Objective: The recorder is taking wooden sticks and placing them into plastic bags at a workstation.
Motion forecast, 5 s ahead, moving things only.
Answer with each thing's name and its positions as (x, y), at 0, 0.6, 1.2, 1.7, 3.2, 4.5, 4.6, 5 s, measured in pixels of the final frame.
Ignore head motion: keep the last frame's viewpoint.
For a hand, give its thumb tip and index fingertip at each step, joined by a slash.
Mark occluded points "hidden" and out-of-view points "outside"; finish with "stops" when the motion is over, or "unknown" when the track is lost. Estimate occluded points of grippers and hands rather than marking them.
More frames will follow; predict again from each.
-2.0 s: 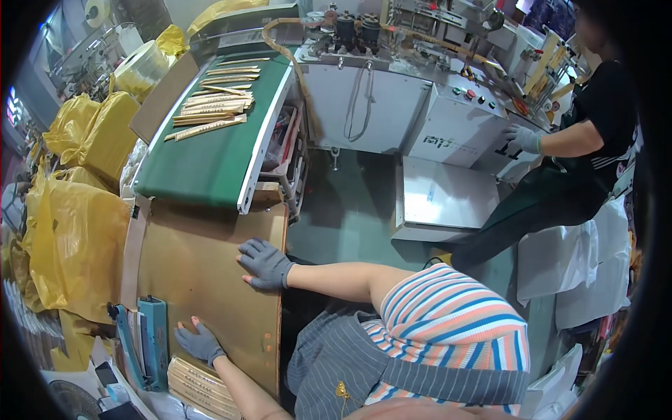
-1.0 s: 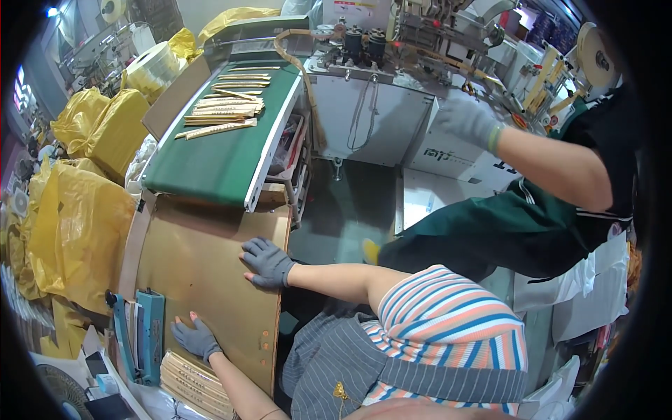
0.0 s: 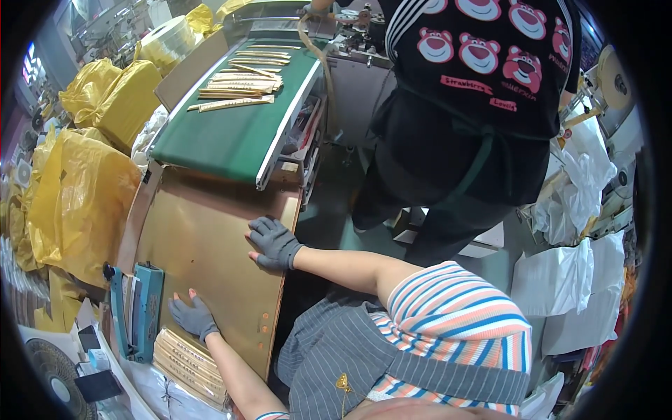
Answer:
right hand: (254, 255)/(251, 234) (253, 255)/(250, 234) (253, 256)/(250, 235) (253, 256)/(250, 235) (248, 215)/(245, 184) (238, 269)/(231, 264) stops

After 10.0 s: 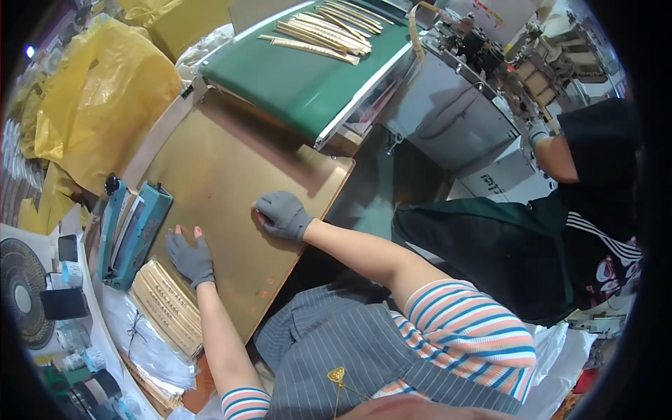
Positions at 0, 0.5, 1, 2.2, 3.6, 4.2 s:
long brown paper strip: (415, 36) (415, 36) (411, 29) outside (391, 12) (393, 12)
right hand: (261, 217)/(262, 211) (262, 217)/(260, 212) (406, 64)/(421, 64) (314, 12)/(322, 11) (300, 56)/(309, 52) (300, 58)/(308, 53)

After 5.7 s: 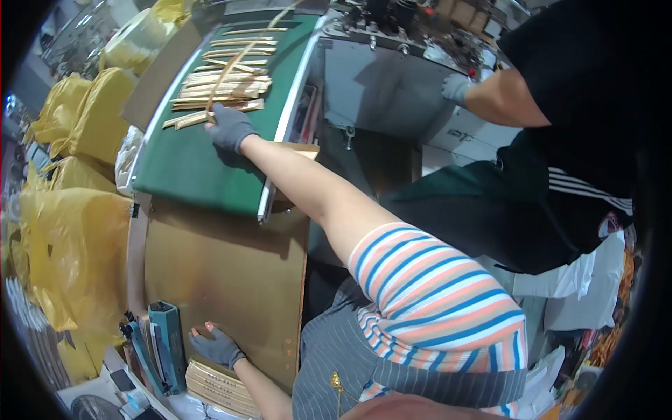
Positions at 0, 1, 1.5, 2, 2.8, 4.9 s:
long brown paper strip: (238, 56) (202, 50) (164, 77) (109, 198) hidden hidden
left hand: (205, 326)/(192, 332) (208, 324)/(194, 329) (209, 324)/(195, 330) (209, 320)/(192, 327) (261, 414)/(218, 360) unknown
right hand: (208, 126)/(213, 112) (161, 106)/(171, 99) (140, 144)/(141, 130) (124, 294)/(115, 289) unknown

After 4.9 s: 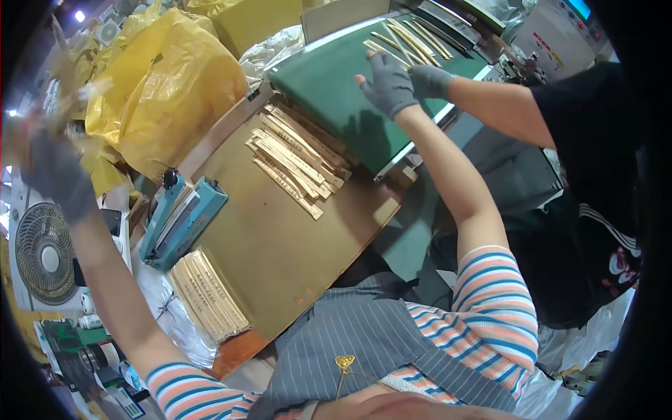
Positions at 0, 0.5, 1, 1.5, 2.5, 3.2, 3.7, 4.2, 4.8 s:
large pile of paper-wrapped wooden sticks: (296, 157) (296, 157) (296, 157) (296, 157) (296, 157) (296, 157) (296, 157) (283, 181) (269, 207)
small batch of paper-wrapped wooden sticks: (412, 42) (412, 42) (412, 42) (412, 42) (412, 42) (412, 42) (353, 85) (286, 116) (277, 181)
pair of paper-wrapped wooden sticks: hidden hidden hidden hidden (158, 335) (171, 302) (289, 194) hidden hidden
left hand: (51, 125)/(53, 112) (138, 80)/(133, 80) (161, 232)/(159, 226) (166, 278)/(158, 275) (164, 340)/(161, 343) (178, 305)/(178, 299) (276, 195)/(260, 195) (257, 174)/(262, 173) (244, 179)/(260, 178)
right hand: (359, 73)/(367, 56) (418, 60)/(427, 48) (448, 58)/(455, 44) (369, 130)/(362, 109) (358, 231)/(351, 214) (351, 230)/(345, 214) (357, 68)/(375, 58) (267, 141)/(286, 127) (253, 185)/(264, 181)

